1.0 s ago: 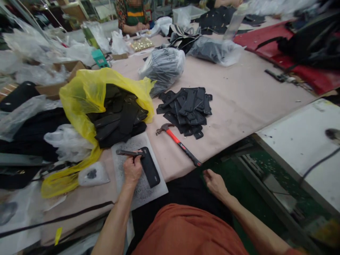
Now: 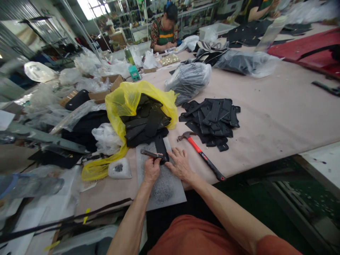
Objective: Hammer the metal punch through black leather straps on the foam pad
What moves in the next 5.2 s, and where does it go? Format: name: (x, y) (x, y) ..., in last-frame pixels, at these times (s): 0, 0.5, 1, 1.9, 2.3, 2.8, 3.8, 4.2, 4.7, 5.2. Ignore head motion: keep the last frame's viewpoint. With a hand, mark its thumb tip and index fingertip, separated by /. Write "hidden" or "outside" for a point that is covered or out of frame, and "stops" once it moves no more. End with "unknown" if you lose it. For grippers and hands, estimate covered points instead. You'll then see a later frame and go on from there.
claw hammer with red and black handle: (201, 153) (201, 153) (201, 153) (202, 159) (194, 158) (208, 132) (199, 153) stops
metal punch: (152, 154) (154, 156) (156, 156) (163, 154) (164, 154) (163, 154) (161, 154) (150, 154) (144, 155) (145, 155)
black leather strap: (161, 150) (162, 149) (162, 149) (160, 149) (160, 149) (160, 149) (161, 149) (162, 151) (163, 143) (202, 111)
left hand: (159, 157)/(161, 155) (160, 158)/(162, 156) (162, 158)/(164, 155) (163, 160)/(165, 157) (163, 160)/(165, 158) (163, 160)/(165, 158) (162, 158)/(164, 154) (155, 156)/(157, 154) (150, 157)/(152, 154) (150, 157)/(152, 155)
right hand: (167, 163)/(167, 152) (169, 164)/(167, 154) (170, 164)/(167, 154) (196, 152)/(198, 158) (194, 156)/(203, 162) (201, 144)/(204, 149) (169, 159)/(164, 153) (169, 159)/(165, 156) (159, 146)/(164, 136) (197, 110)/(200, 101)

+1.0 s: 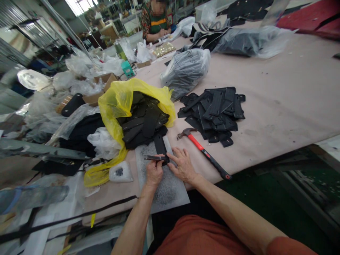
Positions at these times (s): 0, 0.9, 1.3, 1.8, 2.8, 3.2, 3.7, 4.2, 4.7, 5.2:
claw hammer with red and black handle: (202, 149) (203, 159) (194, 163) (208, 134) (201, 151) stops
metal punch: (155, 158) (162, 155) (163, 155) (162, 156) (160, 156) (148, 156) (143, 157) (144, 157) (145, 157) (139, 156)
black leather strap: (161, 149) (159, 149) (159, 149) (159, 149) (161, 149) (162, 151) (162, 143) (203, 105) (215, 115) (215, 115)
black leather strap: hidden hidden hidden hidden hidden hidden hidden hidden (145, 130) (155, 151)
left hand: (161, 160)/(163, 156) (163, 161)/(165, 158) (163, 161)/(165, 159) (163, 161)/(165, 159) (161, 160)/(164, 155) (153, 158)/(156, 156) (149, 160)/(151, 156) (149, 160)/(151, 157) (149, 160)/(152, 157) (146, 158)/(148, 156)
right hand: (170, 165)/(167, 154) (196, 153)/(199, 159) (190, 165)/(202, 170) (197, 152)/(201, 157) (169, 160)/(163, 154) (169, 160)/(164, 157) (158, 147)/(162, 136) (195, 106)/(197, 95) (150, 130)/(144, 129) (164, 152)/(158, 156)

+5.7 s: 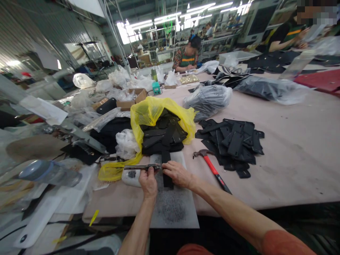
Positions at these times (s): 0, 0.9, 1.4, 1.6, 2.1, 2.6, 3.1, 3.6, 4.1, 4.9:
metal punch: (142, 167) (145, 171) (153, 165) (154, 164) (154, 163) (170, 161) (169, 162) (173, 162) stops
black leather strap: (167, 170) (164, 169) (168, 170) (181, 166) (181, 180) (183, 185) stops
black leather strap: (169, 166) (162, 171) (164, 167) stops
left hand: (151, 166)/(153, 166) (152, 169)/(154, 170) (159, 164)/(161, 165) (161, 166)/(163, 165) (163, 165)/(163, 165) (177, 166)/(177, 165) (176, 165)/(177, 164) (179, 165)/(181, 164) stops
right hand: (168, 174)/(163, 174) (169, 170)/(164, 172) (174, 172)/(170, 174) (187, 167)/(182, 170) (190, 186)/(182, 185) (187, 183)/(188, 168) (185, 186)/(185, 170) stops

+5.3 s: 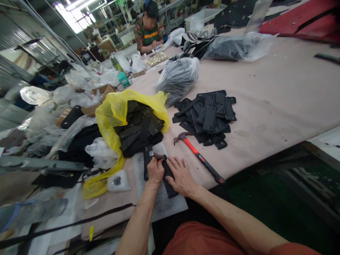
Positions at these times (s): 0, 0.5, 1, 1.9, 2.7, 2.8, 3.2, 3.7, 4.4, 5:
claw hammer with red and black handle: (198, 154) (198, 155) (201, 131) (184, 163) (197, 153) stops
metal punch: (157, 156) (160, 157) (160, 154) (162, 155) (155, 153) (147, 150) (150, 158) (151, 165) (153, 171) (160, 169)
black leather strap: (169, 176) (169, 178) (169, 178) (169, 178) (168, 177) (168, 176) (165, 171) (160, 162) stops
left hand: (160, 159)/(162, 156) (161, 160)/(163, 157) (161, 160)/(162, 159) (161, 160)/(162, 159) (158, 158)/(160, 157) (155, 156)/(156, 155) (155, 161)/(157, 160) (158, 169)/(160, 166) (160, 172)/(163, 168) (162, 174)/(164, 169)
right hand: (168, 177)/(167, 161) (196, 159)/(198, 154) (192, 143)/(194, 148) (178, 163)/(189, 166) (170, 196)/(164, 175) (171, 196)/(165, 175) (168, 192)/(162, 168) (166, 180)/(162, 163) (167, 179)/(162, 162) (196, 157)/(197, 156)

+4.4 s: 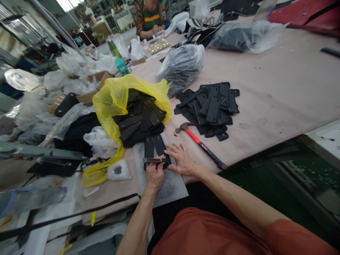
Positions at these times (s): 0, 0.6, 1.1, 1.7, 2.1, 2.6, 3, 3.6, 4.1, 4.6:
claw hammer with red and black handle: (200, 143) (201, 144) (200, 156) (231, 117) (204, 141) (205, 147) stops
metal punch: (155, 160) (162, 159) (164, 158) (164, 158) (163, 158) (162, 160) (148, 152) (154, 160) stops
left hand: (162, 162)/(164, 158) (164, 163)/(166, 159) (164, 163)/(165, 163) (164, 163)/(166, 162) (164, 163)/(166, 162) (163, 163)/(165, 159) (155, 155)/(156, 153) (158, 163)/(160, 159) stops
right hand: (169, 168)/(164, 152) (198, 148)/(199, 147) (197, 157)/(203, 161) (210, 145)/(207, 154) (201, 143)/(206, 151) (170, 165)/(164, 157) (172, 165)/(166, 159) (162, 145)/(160, 142) (160, 143)/(159, 143) (186, 165)/(185, 162)

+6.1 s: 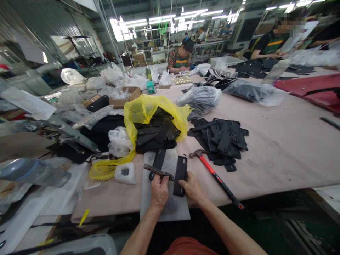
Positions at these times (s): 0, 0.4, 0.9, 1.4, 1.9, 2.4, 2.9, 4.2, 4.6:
claw hammer with red and black handle: (215, 174) (215, 174) (215, 174) (215, 174) (215, 174) (215, 174) (215, 174) (207, 161) (212, 161)
metal punch: (159, 172) (140, 169) (137, 171) (144, 170) (167, 159) (167, 159) (172, 159) (174, 161) (174, 161)
black leather strap: (180, 176) (217, 137) stops
black leather strap: (157, 164) (157, 164) (157, 167) (178, 181) (177, 182) (177, 181) (179, 181) (178, 185) (178, 185)
left hand: (166, 175)/(168, 174) (147, 171)/(149, 171) (148, 173)/(149, 172) (152, 171)/(153, 170) (173, 163)/(175, 162) (173, 162)/(175, 161) (174, 163)/(177, 161) (174, 165)/(176, 164) (173, 164)/(175, 164)
right hand: (181, 181)/(182, 178) (198, 147)/(201, 140) (162, 163)/(161, 156) (183, 184)/(183, 173) (180, 186)/(183, 173) (180, 185)/(183, 173) (183, 181)/(185, 172) (212, 154)/(217, 162) (209, 159)/(216, 166)

